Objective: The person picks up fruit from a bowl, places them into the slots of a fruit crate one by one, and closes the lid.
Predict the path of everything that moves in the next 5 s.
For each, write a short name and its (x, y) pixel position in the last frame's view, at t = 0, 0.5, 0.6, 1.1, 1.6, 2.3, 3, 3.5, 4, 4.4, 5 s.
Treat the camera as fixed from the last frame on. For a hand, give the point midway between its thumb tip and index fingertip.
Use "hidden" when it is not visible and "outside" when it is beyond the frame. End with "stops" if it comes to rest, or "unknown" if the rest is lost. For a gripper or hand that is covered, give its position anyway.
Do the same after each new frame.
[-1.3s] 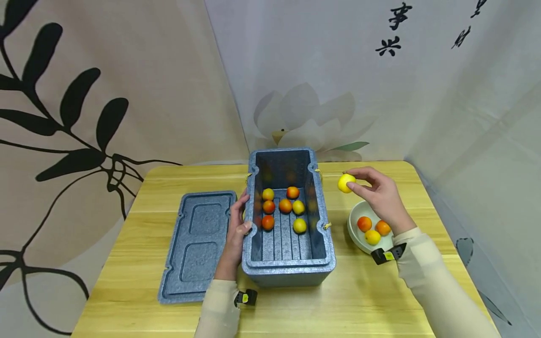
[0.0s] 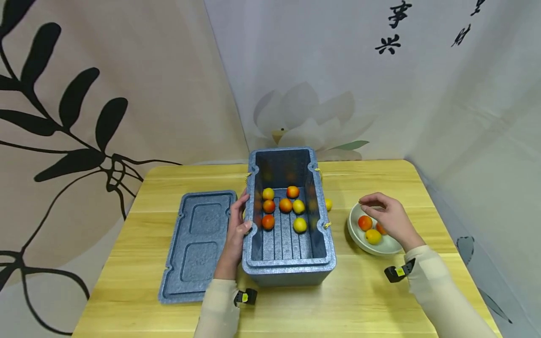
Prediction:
red-orange fruit: (365, 223) (365, 223) (365, 223) (361, 223) (360, 225) (363, 214) (356, 195) (347, 183) (320, 172) (299, 166) (290, 166)
right hand: (355, 204) (359, 212) (360, 213) (357, 220) (352, 223) (355, 212) (350, 194) (342, 182) (317, 169) (296, 162) (286, 164)

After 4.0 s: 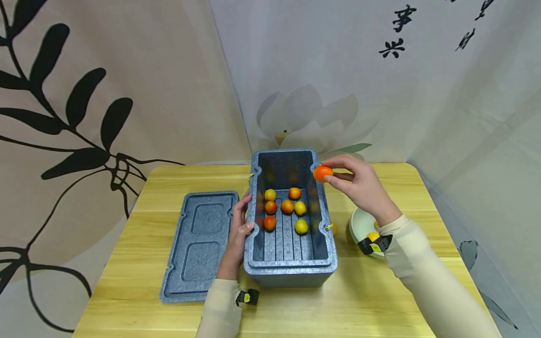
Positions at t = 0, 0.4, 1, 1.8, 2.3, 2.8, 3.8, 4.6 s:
red-orange fruit: (322, 174) (302, 167) (293, 168) (284, 195) stops
right hand: (319, 171) (298, 164) (288, 166) (292, 167) (312, 168) (329, 175) (366, 210) (368, 228)

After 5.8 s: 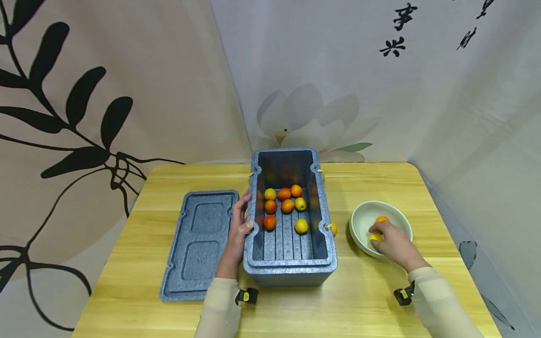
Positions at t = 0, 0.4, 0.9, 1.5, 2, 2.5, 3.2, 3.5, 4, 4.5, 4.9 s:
yellow lemon: (375, 238) (375, 239) (374, 238) (371, 227) (364, 216) (356, 197) (342, 179) (330, 173) (311, 166) (300, 163) (296, 164)
right hand: (365, 236) (364, 237) (363, 236) (361, 225) (353, 212) (348, 194) (335, 176) (324, 170) (305, 162) (294, 160) (290, 161)

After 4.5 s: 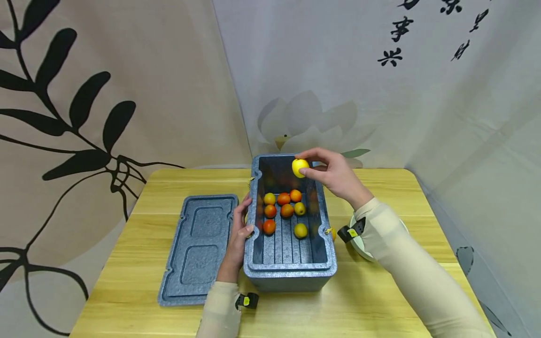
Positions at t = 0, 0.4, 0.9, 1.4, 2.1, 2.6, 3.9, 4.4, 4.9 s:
yellow lemon: (300, 167) (297, 169) (289, 180) (287, 228) stops
right hand: (294, 164) (290, 166) (288, 169) (295, 169) (325, 175) (344, 183) (372, 220) (368, 225) (367, 229)

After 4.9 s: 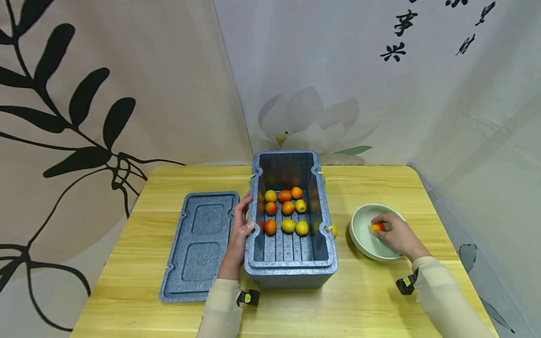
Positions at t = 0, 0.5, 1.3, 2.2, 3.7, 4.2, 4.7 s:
red and yellow peach: (377, 228) (375, 230) (374, 228) (369, 219) (348, 187) (324, 177) (306, 172)
right hand: (368, 227) (367, 228) (366, 227) (361, 218) (342, 187) (320, 177) (301, 170)

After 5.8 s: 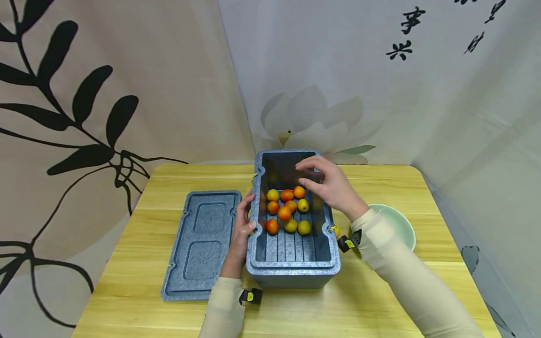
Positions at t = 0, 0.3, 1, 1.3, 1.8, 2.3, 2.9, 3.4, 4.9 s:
yellow lemon: (336, 231) (336, 231) (336, 231) (336, 231) hidden hidden (347, 212) (355, 200) (344, 179)
right hand: (293, 175) (303, 173) (332, 202) (327, 219) (323, 229) (323, 232) (338, 209) (346, 198) (336, 176)

